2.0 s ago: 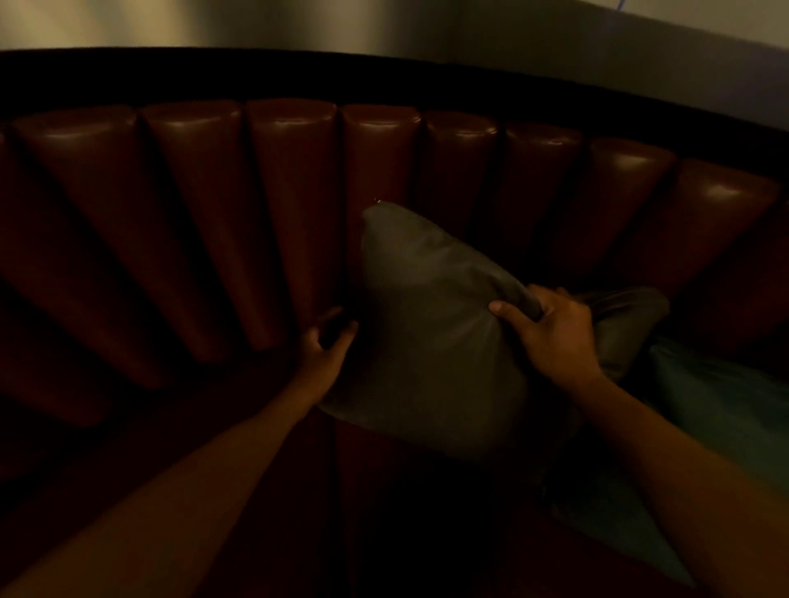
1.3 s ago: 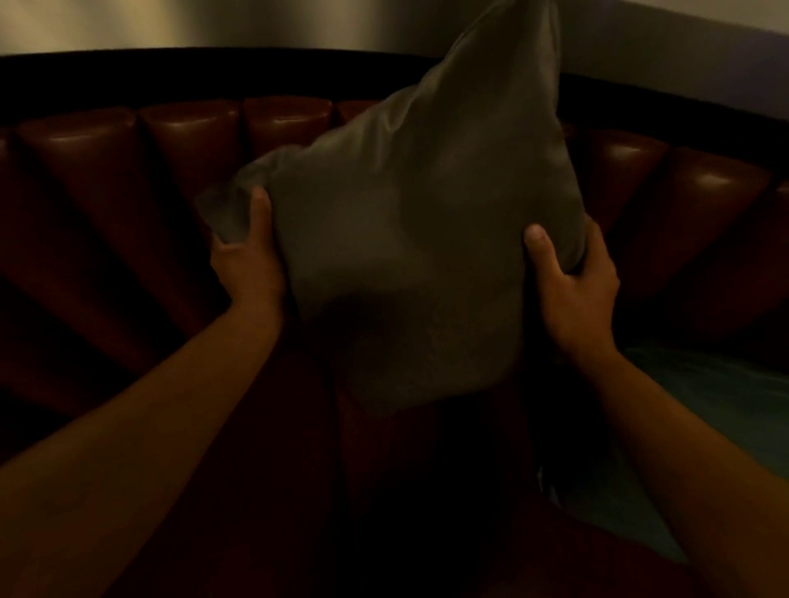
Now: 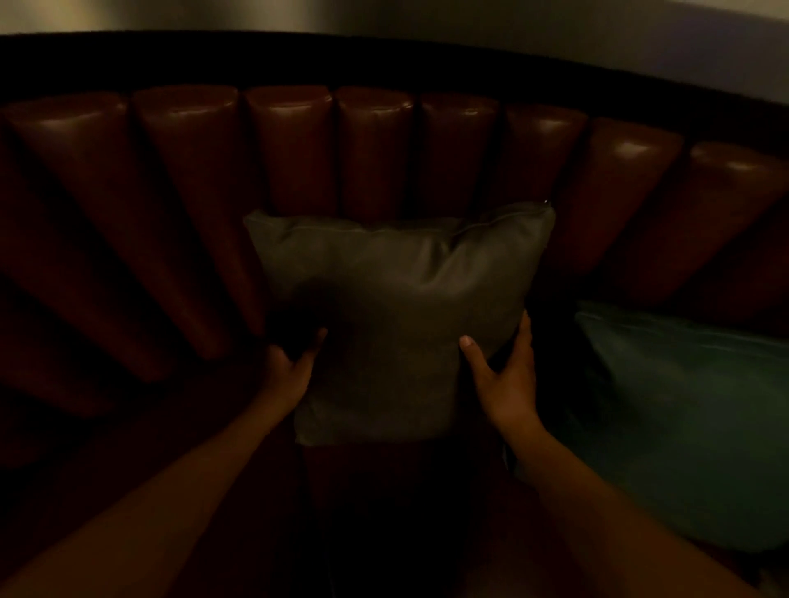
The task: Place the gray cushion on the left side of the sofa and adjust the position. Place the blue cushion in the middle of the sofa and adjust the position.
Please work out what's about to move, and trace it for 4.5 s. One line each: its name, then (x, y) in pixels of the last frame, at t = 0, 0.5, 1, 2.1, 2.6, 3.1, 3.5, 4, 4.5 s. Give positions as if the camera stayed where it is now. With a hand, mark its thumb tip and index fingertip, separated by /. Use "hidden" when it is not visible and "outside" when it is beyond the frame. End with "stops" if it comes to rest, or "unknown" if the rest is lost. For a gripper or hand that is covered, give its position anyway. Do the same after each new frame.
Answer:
gray cushion: (394, 323) (391, 325) (396, 323) (366, 320) stops
teal blue cushion: (684, 419) (684, 419) (684, 419) (684, 419) (692, 433) (700, 389) (695, 374) (677, 407) (675, 391)
left hand: (322, 330)/(294, 316) (374, 328)/(274, 262) (363, 316)/(274, 255) (602, 436)/(552, 361) (632, 430)/(557, 395) (614, 406)/(593, 391) (688, 373)/(621, 307) (696, 407)/(621, 338) (680, 407)/(619, 332)
right hand: (461, 337)/(518, 308) (452, 340)/(530, 291) (450, 341)/(520, 297) (707, 434)/(762, 331) (731, 423)/(751, 407) outside outside outside outside

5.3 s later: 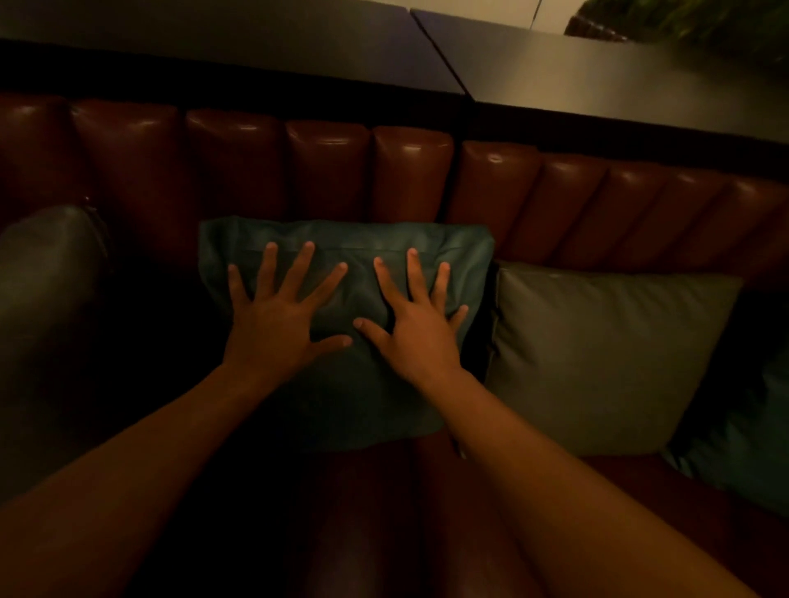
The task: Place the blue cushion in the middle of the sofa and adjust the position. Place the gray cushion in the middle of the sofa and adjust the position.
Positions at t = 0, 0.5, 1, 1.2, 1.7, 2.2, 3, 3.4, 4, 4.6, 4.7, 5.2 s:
teal blue cushion: (351, 330) (310, 332) stops
gray cushion: (598, 358) (598, 358) (598, 358) (581, 367) (584, 372) (611, 343) (550, 328) (539, 331) (542, 322) stops
teal blue cushion: (746, 413) (746, 413) (746, 413) (746, 413) (746, 413) (746, 413) (746, 413) (746, 413) (746, 413) outside outside outside
left hand: (353, 339)/(339, 267) (464, 356)/(452, 302) (544, 409)/(514, 357) (523, 438)/(480, 398) (514, 420)/(496, 417) (594, 365)/(549, 356) (578, 360)/(524, 302) (585, 350)/(529, 302) outside outside/(772, 370) outside/(779, 371) outside/(761, 366)
right hand: (356, 319)/(380, 256) (557, 326)/(562, 282) (621, 351)/(639, 273) (607, 353)/(620, 279) (625, 344)/(636, 318) (764, 301)/(756, 334) (687, 342)/(711, 322) (671, 346)/(724, 321) outside outside outside outside

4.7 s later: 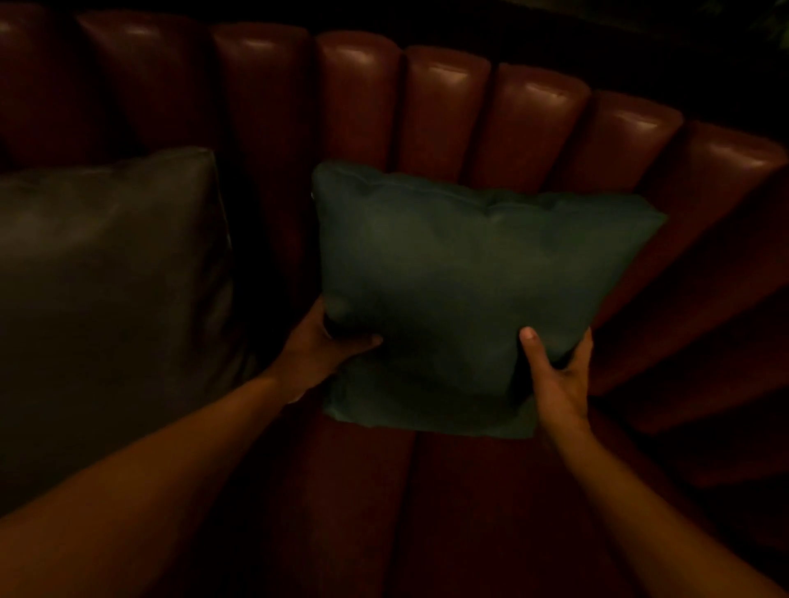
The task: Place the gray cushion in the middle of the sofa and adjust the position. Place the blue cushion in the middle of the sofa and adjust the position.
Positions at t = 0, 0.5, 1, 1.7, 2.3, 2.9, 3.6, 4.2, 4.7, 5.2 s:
gray cushion: (105, 314) (105, 314) (105, 314) (105, 314) (108, 315) (107, 319) (108, 321) (100, 321) (203, 297) (147, 310)
teal blue cushion: (459, 298) (451, 295) (585, 324) (25, 397) stops
left hand: (385, 342)/(356, 290) (368, 331)/(348, 287) (463, 343)/(431, 293) (230, 349)/(228, 324) outside outside outside outside (101, 385)/(21, 321) (91, 360)/(23, 239)
right hand: (523, 330)/(570, 307) (500, 326)/(555, 302) (598, 357)/(645, 338) (433, 376)/(465, 340) (133, 380)/(230, 293) (119, 353)/(232, 276) (100, 383)/(200, 285) (150, 359)/(213, 291) (252, 339)/(311, 286) (121, 329)/(162, 207)

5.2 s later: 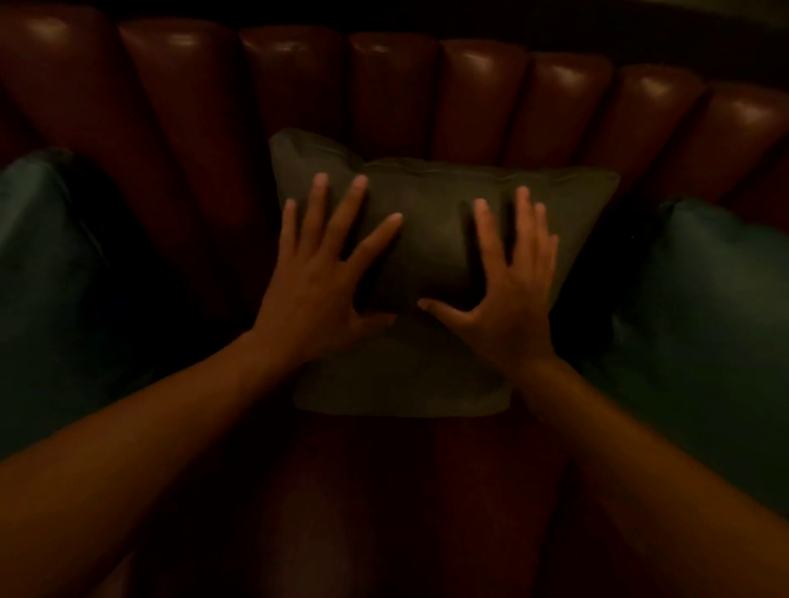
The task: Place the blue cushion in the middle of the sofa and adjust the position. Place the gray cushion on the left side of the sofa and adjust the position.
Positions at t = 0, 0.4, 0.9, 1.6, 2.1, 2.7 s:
gray cushion: (422, 284) (422, 282) (423, 281) (416, 282) (393, 283) (395, 283)
left hand: (393, 314)/(390, 212) (389, 313)/(405, 201) (386, 302)/(392, 201) (319, 235)/(267, 174) (269, 246)/(209, 183) outside
right hand: (420, 295)/(485, 203) (411, 305)/(440, 194) (418, 307)/(449, 195) (405, 311)/(431, 201) (358, 306)/(387, 201) (39, 336)/(87, 216)

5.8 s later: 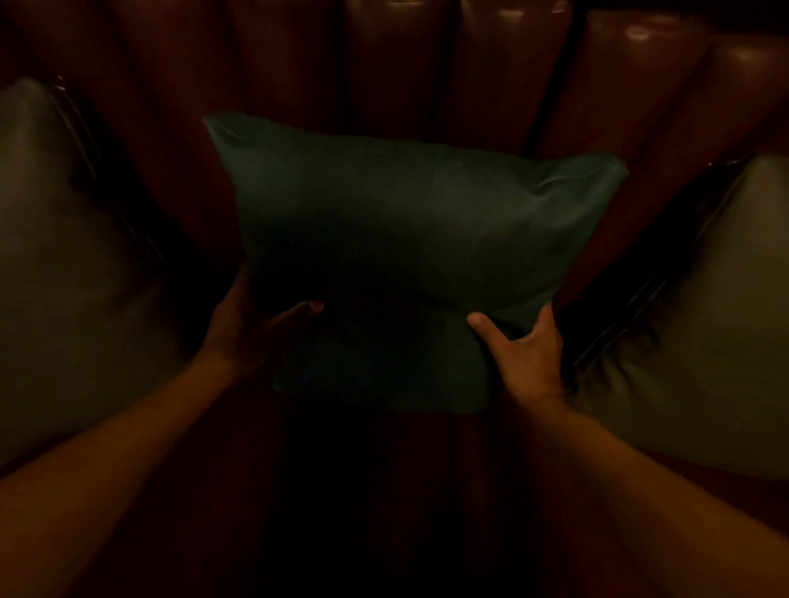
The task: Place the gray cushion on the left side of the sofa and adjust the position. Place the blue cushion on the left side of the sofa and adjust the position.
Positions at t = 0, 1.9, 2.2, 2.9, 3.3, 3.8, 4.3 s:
teal blue cushion: (401, 269) (406, 269) (381, 275) (382, 281) (401, 282) (419, 278) (419, 278)
right hand: (469, 315)/(518, 274) (475, 337)/(528, 293) (444, 325)/(502, 277) (334, 300)/(369, 190) (335, 299)/(370, 200) (197, 320)/(204, 223) (32, 308)/(124, 230)

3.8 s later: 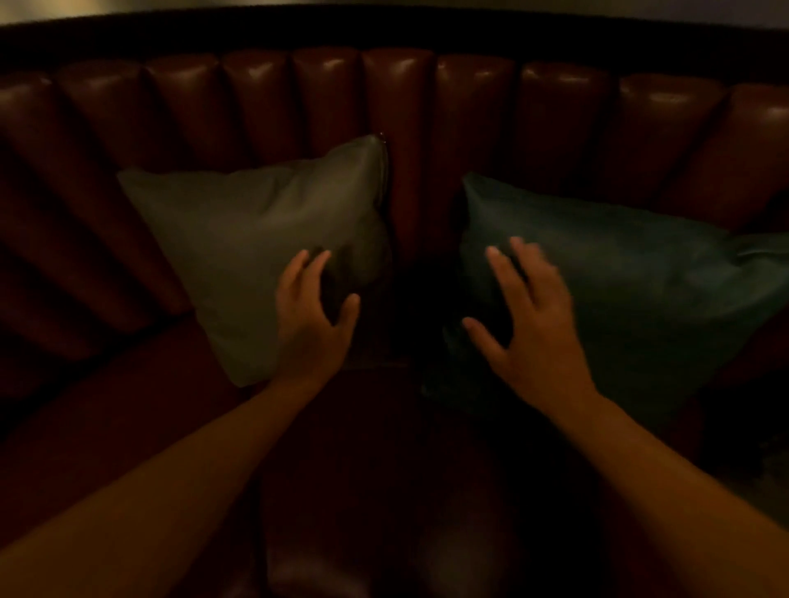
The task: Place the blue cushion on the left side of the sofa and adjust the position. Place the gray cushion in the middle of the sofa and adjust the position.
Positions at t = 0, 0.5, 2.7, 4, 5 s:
left hand: (351, 290)/(318, 254) (225, 278)/(138, 237) (137, 288)/(139, 261) (184, 268)/(170, 247) (276, 317)/(273, 267)
right hand: (469, 316)/(496, 248) (337, 283)/(394, 240) (276, 280)/(328, 249) (305, 281)/(351, 246) (441, 374)/(447, 392)

